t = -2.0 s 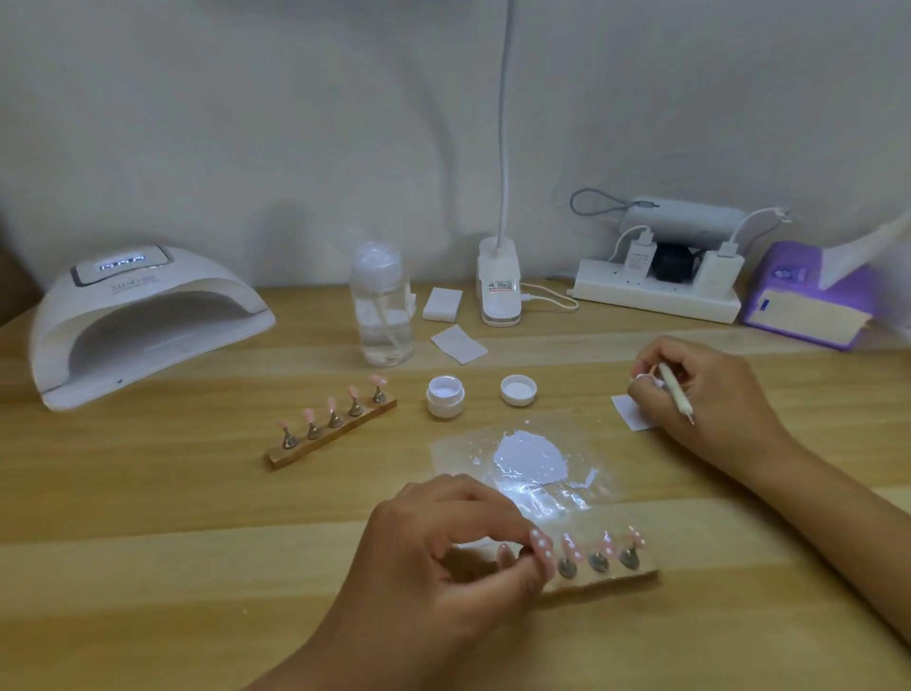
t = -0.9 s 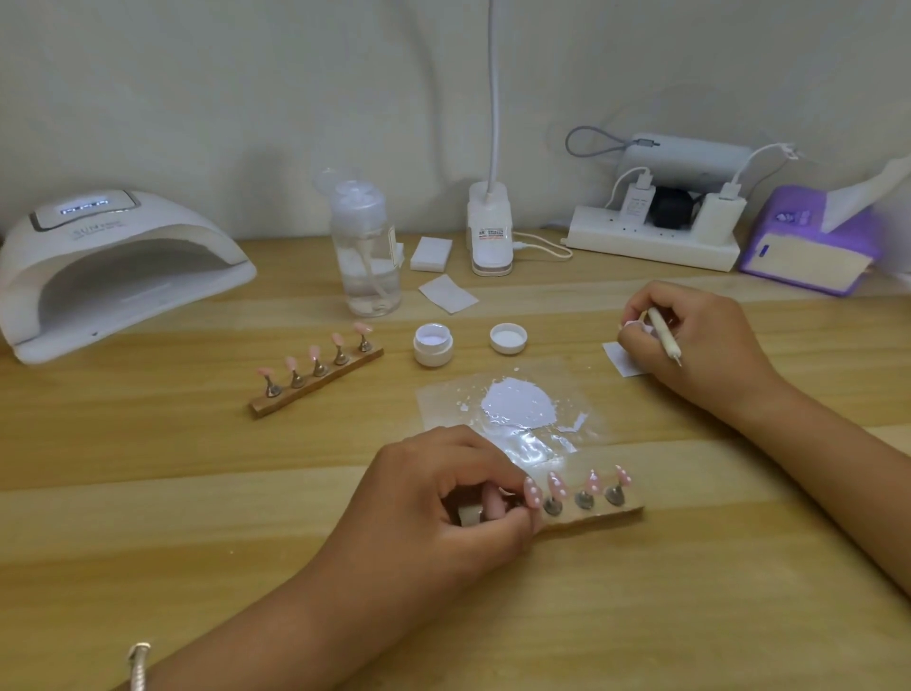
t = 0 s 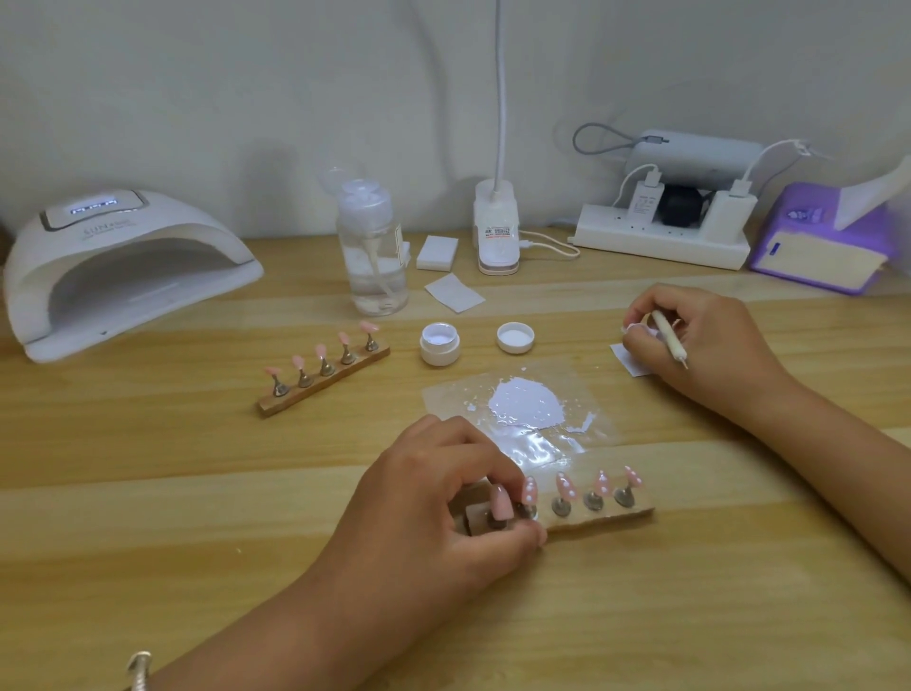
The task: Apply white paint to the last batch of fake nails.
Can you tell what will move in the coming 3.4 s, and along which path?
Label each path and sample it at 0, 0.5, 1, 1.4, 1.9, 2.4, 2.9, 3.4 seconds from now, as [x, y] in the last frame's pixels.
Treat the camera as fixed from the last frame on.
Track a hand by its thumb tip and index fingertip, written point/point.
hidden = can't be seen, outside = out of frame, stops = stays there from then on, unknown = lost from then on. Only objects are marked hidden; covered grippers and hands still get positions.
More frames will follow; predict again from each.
white dotting tool: [668, 335] [713, 303] [620, 358] stops
large pink fake nail on metal stand: [501, 506] [500, 504] [504, 511] [515, 524] [519, 529] [510, 502] [484, 459] [484, 448]
left hand: [548, 535]/[537, 514] [534, 530]/[507, 510] [523, 507]/[501, 527] [526, 510]/[508, 523] [525, 516]/[501, 528] [527, 497]/[510, 502] [508, 469]/[502, 451] [502, 452]/[508, 464]
right hand: [629, 332]/[628, 337] [673, 256]/[634, 301] [559, 333]/[558, 380] [557, 336]/[554, 383] [557, 335]/[555, 381] stops

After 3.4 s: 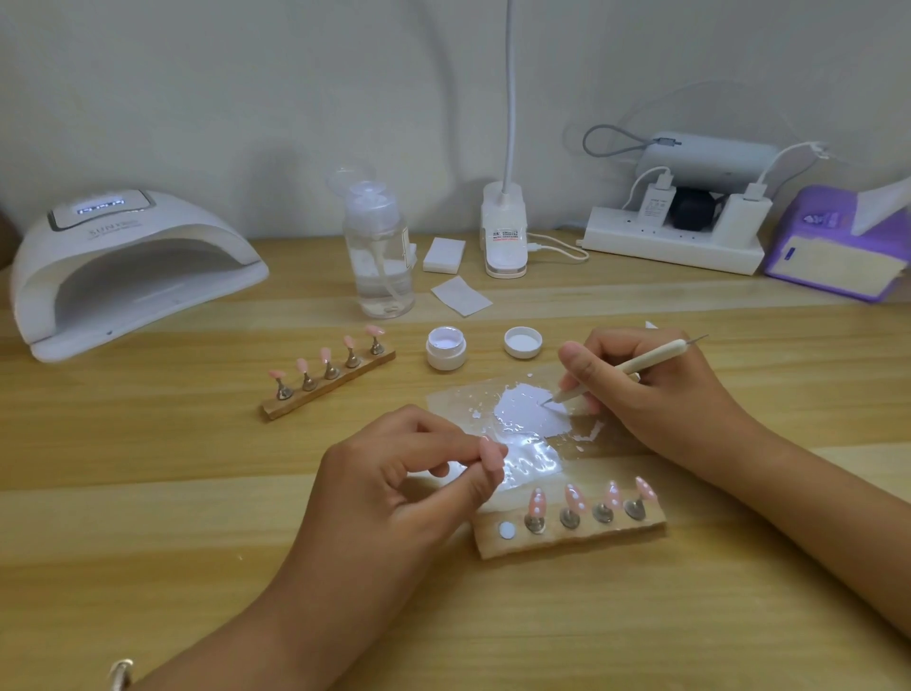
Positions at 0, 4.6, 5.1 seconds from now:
white dotting tool: [626, 368] hidden [633, 339]

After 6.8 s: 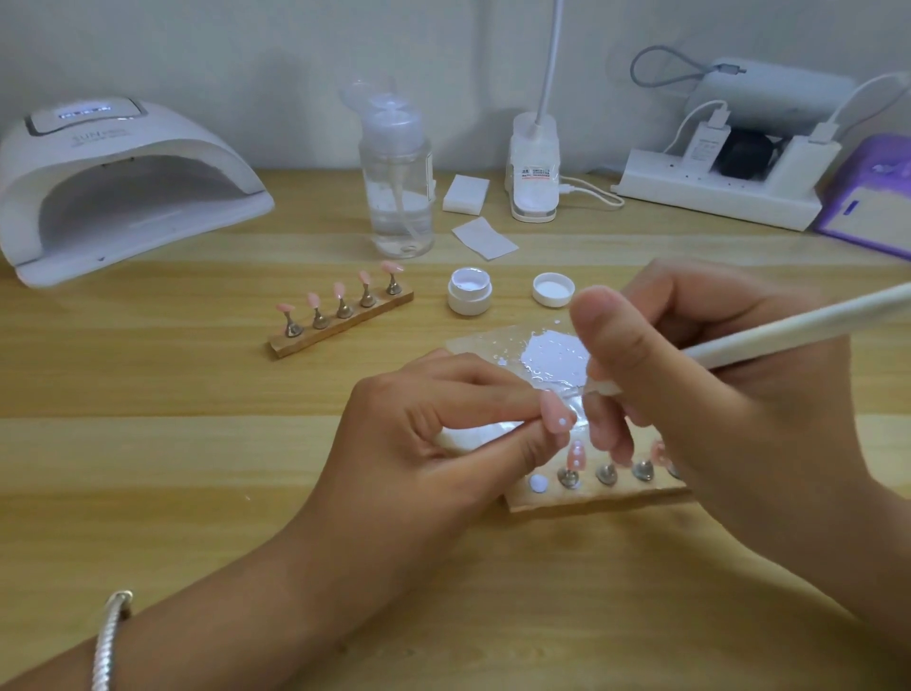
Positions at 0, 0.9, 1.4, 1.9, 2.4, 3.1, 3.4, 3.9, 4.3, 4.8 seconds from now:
white dotting tool: [762, 339] [752, 340] [751, 339] [752, 338] [784, 270] [664, 305] [662, 304] [772, 270] [766, 317] [759, 317]
left hand: [565, 426]/[577, 419] [572, 421]/[589, 419] [573, 426]/[591, 413] [571, 428]/[590, 416] [570, 427]/[584, 421] [568, 420]/[568, 426] [569, 420]/[569, 426] [569, 422]/[579, 424] [571, 430]/[592, 408] [573, 426]/[588, 407]
right hand: [584, 288]/[616, 381] [565, 306]/[597, 387] [566, 309]/[606, 390] [568, 311]/[600, 393] [659, 206]/[651, 314] [583, 275]/[591, 332] [579, 278]/[588, 333] [598, 233]/[619, 325] [608, 265]/[606, 366] [592, 277]/[595, 370]

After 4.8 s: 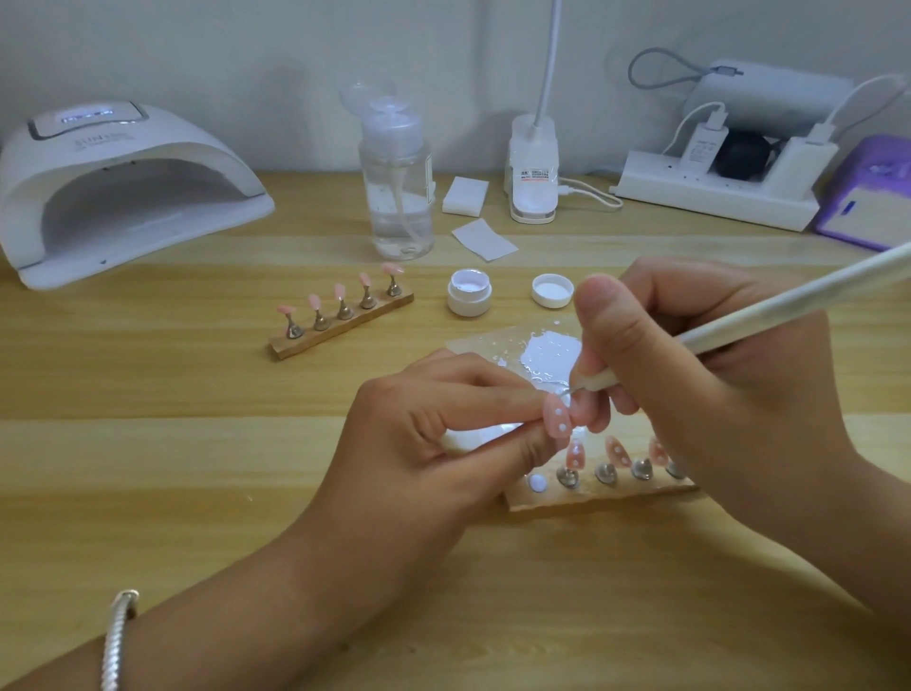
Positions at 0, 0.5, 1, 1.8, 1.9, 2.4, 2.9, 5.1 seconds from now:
white dotting tool: [754, 318] [747, 319] [745, 321] [800, 242] [825, 216] [709, 304] [723, 289] [718, 358]
large pink fake nail on metal stand: [557, 417] [555, 417] [556, 420] [552, 415] [548, 413] [537, 394] [540, 394] [505, 354]
left hand: [572, 426]/[587, 407] [571, 423]/[592, 402] [570, 426]/[589, 407] [569, 422]/[583, 409] [565, 418]/[576, 416] [558, 408]/[562, 409] [557, 408]/[567, 408] [531, 372]/[540, 374]
right hand: [590, 279]/[593, 371] [573, 287]/[583, 374] [572, 293]/[582, 375] [687, 167]/[673, 271] [711, 142]/[694, 237] [641, 291]/[643, 295] [712, 311]/[670, 296] [403, 442]/[397, 425]

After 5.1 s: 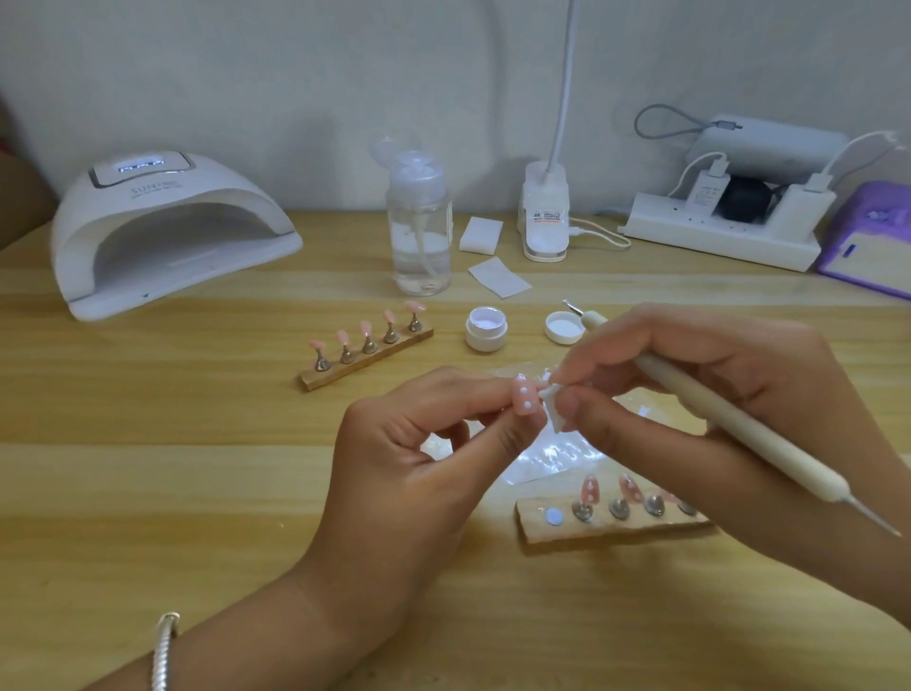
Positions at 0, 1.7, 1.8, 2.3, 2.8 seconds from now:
white dotting tool: [719, 410] [706, 425] [714, 418] stops
large pink fake nail on metal stand: [525, 395] [531, 402] [529, 399] [536, 409] [539, 413]
crumpled white wipe: [552, 403] [558, 422] stops
right hand: [439, 478]/[434, 463] [498, 484]/[484, 481] [578, 408]/[572, 406] [568, 413]/[565, 406] [566, 425]/[560, 420]

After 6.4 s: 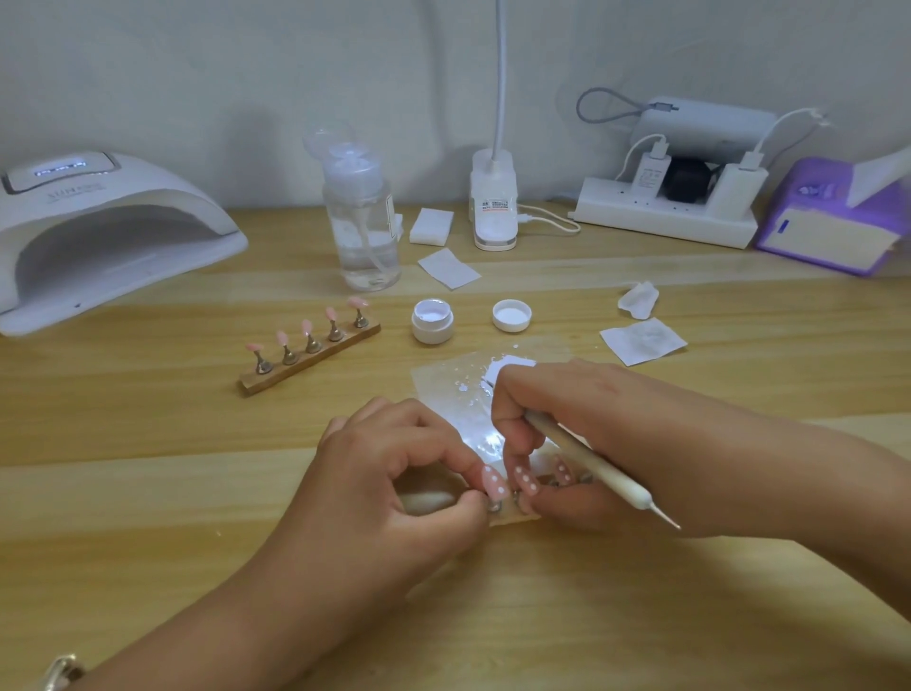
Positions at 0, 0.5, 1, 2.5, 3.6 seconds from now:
white dotting tool: hidden hidden [625, 393] [643, 417] [642, 428]

